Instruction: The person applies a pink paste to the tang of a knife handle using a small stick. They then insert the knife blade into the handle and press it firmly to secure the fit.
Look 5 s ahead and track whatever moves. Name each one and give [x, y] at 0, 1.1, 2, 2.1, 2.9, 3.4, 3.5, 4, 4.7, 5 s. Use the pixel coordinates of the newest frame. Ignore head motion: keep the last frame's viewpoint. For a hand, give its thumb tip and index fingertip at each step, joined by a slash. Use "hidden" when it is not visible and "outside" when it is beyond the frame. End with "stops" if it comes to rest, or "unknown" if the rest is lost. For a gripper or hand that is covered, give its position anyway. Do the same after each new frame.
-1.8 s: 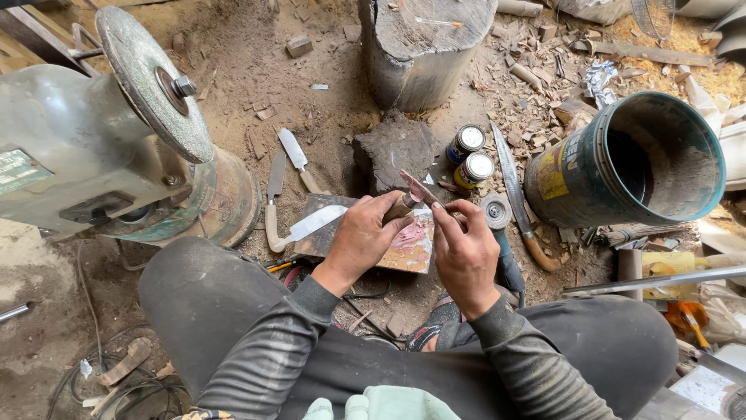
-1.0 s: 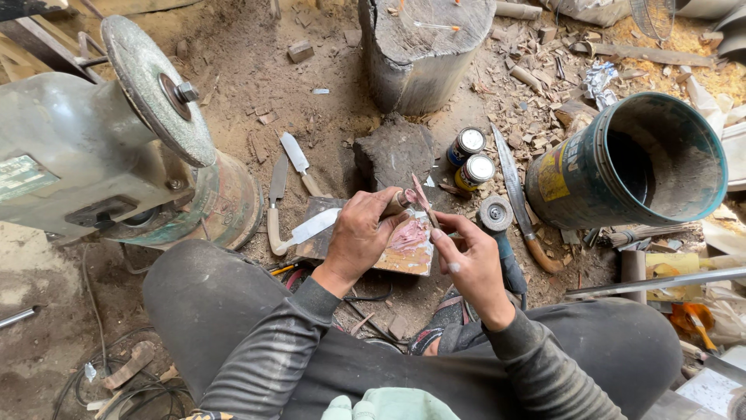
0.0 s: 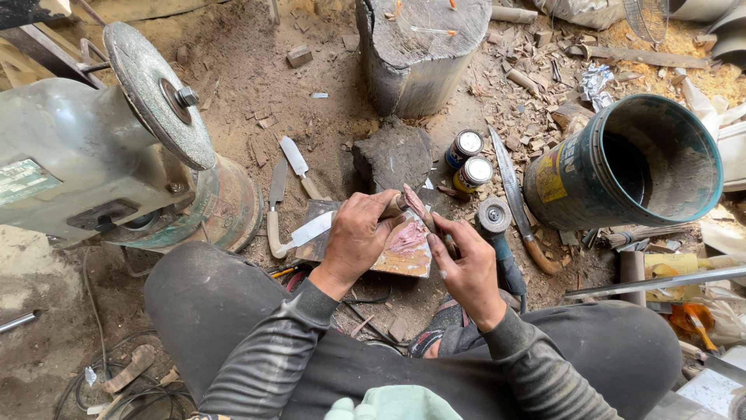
wooden knife handle with metal ferrule: [393, 207] [375, 195] [366, 181] [361, 183] [373, 222] [368, 222] [368, 224] [372, 229] [378, 231] [380, 228]
small flat applicator stick with pink paste: [424, 213] [430, 206] [408, 258] [397, 261] [400, 216] [400, 223] [400, 226] [414, 241] [411, 234] [413, 230]
left hand: [398, 222]/[397, 192] [373, 210]/[373, 188] [377, 190]/[361, 181] [373, 190]/[356, 181] [395, 220]/[382, 218] [386, 222]/[366, 220] [389, 228]/[362, 220] [387, 232]/[369, 220] [398, 237]/[378, 224] [398, 235]/[377, 224]
right hand: [430, 237]/[433, 216] [448, 231]/[438, 232] [413, 269]/[415, 263] [403, 269]/[405, 264] [418, 236]/[415, 217] [421, 247]/[411, 228] [423, 250]/[411, 230] [442, 263]/[431, 245] [432, 256]/[421, 234] [431, 254]/[422, 232]

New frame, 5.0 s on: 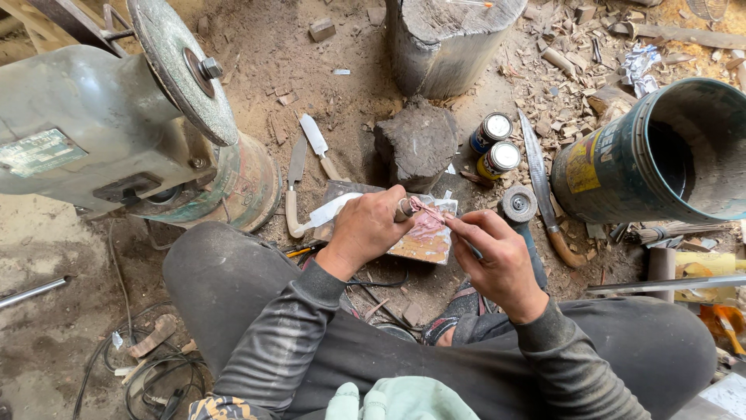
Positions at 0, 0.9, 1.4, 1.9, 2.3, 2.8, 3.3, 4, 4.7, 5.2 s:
small flat applicator stick with pink paste: [437, 215] [434, 213] [440, 206] [429, 194] [429, 208] [432, 204] [438, 204] [427, 209] [437, 201] [432, 205]
left hand: [420, 219]/[399, 206] [420, 215]/[398, 205] [416, 212]/[394, 204] [430, 213]/[413, 203] [420, 212]/[400, 202] [417, 209]/[397, 199] [411, 198]/[393, 196] [427, 213]/[399, 200] [428, 213]/[402, 204] [426, 216]/[404, 204]
right hand: [454, 240]/[446, 217] [448, 238]/[445, 217] [463, 232]/[452, 211] [440, 220]/[439, 202] [439, 228]/[443, 214] [449, 227]/[446, 213] [455, 229]/[446, 218] [441, 231]/[439, 215] [447, 226]/[451, 206] [441, 229]/[444, 211]

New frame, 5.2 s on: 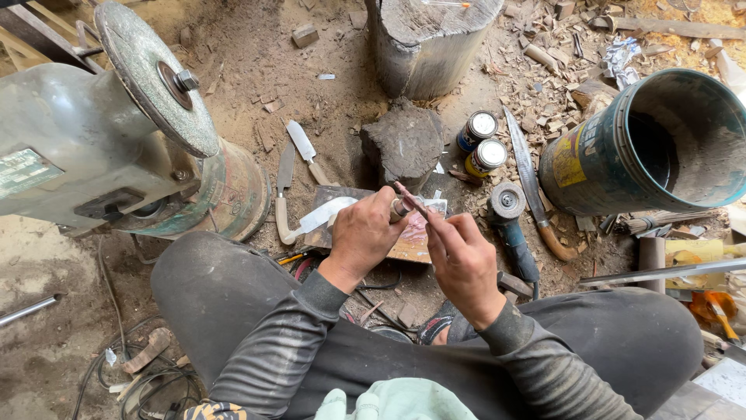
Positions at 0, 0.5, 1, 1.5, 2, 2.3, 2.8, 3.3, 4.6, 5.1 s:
wooden knife handle with metal ferrule: [396, 212] [388, 207] [387, 208] [339, 175] [301, 161] [317, 182] [336, 206] [383, 213] [449, 238] [451, 238]
small flat applicator stick with pink paste: [417, 205] [416, 215] [421, 215] [425, 223] [407, 232] [430, 249] [430, 249] [430, 249] hidden hidden
steel knife blade with bare tang: [322, 215] [322, 215] [322, 215] [322, 215] [322, 215] [336, 208] [315, 217] [512, 172] [587, 205] [644, 239]
left hand: [412, 216]/[391, 206] [404, 213]/[383, 204] [406, 207]/[384, 203] [344, 181]/[329, 175] [313, 170]/[298, 174] [317, 202]/[319, 198] [327, 209]/[325, 207] [411, 214]/[396, 213] [467, 245]/[452, 229] [471, 240]/[455, 233]
right hand: [427, 229]/[429, 211] [427, 245]/[426, 229] [433, 238]/[433, 220] [430, 227]/[427, 218] [395, 233]/[403, 227] [343, 279]/[357, 269] [382, 212]/[384, 217] [544, 128]/[497, 154] [621, 186]/[546, 206] outside/[634, 232]

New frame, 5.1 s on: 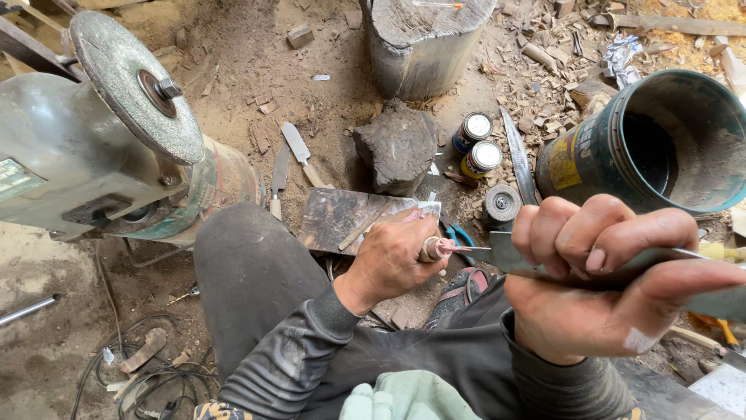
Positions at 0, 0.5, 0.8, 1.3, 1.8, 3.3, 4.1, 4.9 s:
wooden knife handle with metal ferrule: [427, 251] [431, 256] [428, 251] [427, 249] [431, 250] [429, 258] [455, 268] [457, 253]
steel knife blade with bare tang: [612, 266] [554, 248] [573, 247] [607, 249] [540, 222] [627, 260] [621, 232] [638, 249]
left hand: [447, 253]/[430, 246] [449, 266]/[430, 247] [448, 260]/[427, 247] [446, 259]/[428, 244] [447, 259]/[430, 244] [457, 265]/[443, 252] [488, 279]/[483, 259] [489, 266]/[487, 241]
right hand: [737, 274]/[601, 258] [588, 236]/[515, 245] [614, 226]/[537, 238] [674, 236]/[579, 242] [583, 203]/[521, 227] [740, 251]/[629, 258] [722, 217]/[632, 233] outside/[635, 251]

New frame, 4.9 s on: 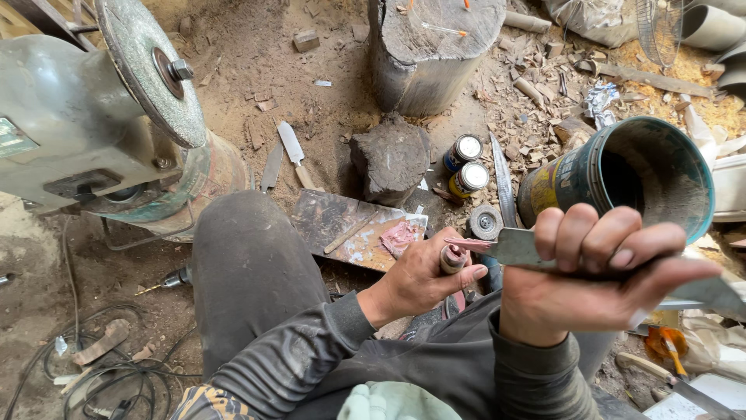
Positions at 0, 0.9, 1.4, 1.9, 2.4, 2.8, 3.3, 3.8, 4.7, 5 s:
wooden knife handle with metal ferrule: [450, 260] [441, 254] [439, 262] [429, 264] [395, 242] [401, 246] [388, 276] [398, 277] [437, 211] [409, 210]
steel knife blade with bare tang: [618, 266] [595, 255] [565, 258] [537, 263] [366, 201] [370, 140] [345, 182] [306, 176] [386, 192] [396, 198]
left hand: [480, 274]/[479, 250] [457, 266]/[442, 247] [452, 275]/[438, 251] [441, 277]/[425, 252] [431, 243]/[415, 239] [410, 262]/[414, 222] [308, 131]/[347, 135] [258, 122]/[281, 132] [402, 206]/[405, 182] [414, 214]/[413, 182]
right hand: [713, 274]/[617, 266] [648, 240]/[568, 246] [606, 243]/[537, 251] [570, 246]/[512, 251] [455, 238]/[441, 191] [398, 269]/[391, 224] [392, 271]/[375, 276] [417, 261]/[391, 263] [440, 209]/[434, 198] [443, 201]/[413, 196]

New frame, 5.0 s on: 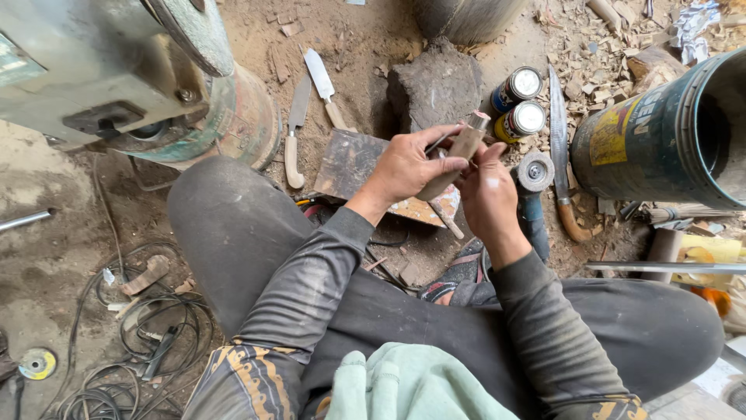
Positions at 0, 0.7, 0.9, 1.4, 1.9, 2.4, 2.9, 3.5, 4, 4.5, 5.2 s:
wooden knife handle with metal ferrule: [455, 159] [449, 129] [450, 131] [452, 131] [450, 134] [445, 134] [444, 134] [439, 131] [443, 136] [445, 135] [449, 131]
small flat applicator stick with pink paste: [446, 219] [462, 183] [466, 186] [455, 198] [440, 207] [491, 132] [482, 135] [491, 136] [494, 141] [492, 146] [494, 137]
steel knife blade with bare tang: [441, 144] [433, 131] [434, 133] [436, 134] [433, 140] [428, 141] [430, 139] [425, 137] [428, 143] stops
left hand: [463, 163]/[461, 125] [456, 143]/[451, 114] [455, 148]/[450, 117] [458, 147]/[453, 117] [458, 147]/[456, 114] [439, 147]/[445, 115] [435, 149]/[441, 116] [429, 147]/[435, 114] [424, 155]/[442, 117] [425, 153]/[444, 115] [434, 151]/[443, 118]
right hand: [495, 149]/[459, 142] [470, 200]/[472, 195] [475, 197]/[476, 196] [463, 210]/[464, 206] [431, 207]/[431, 201] [503, 156]/[504, 136] [492, 164]/[495, 143] [515, 167]/[509, 145] [507, 163]/[506, 147] [504, 168]/[503, 151] [505, 160]/[508, 138]

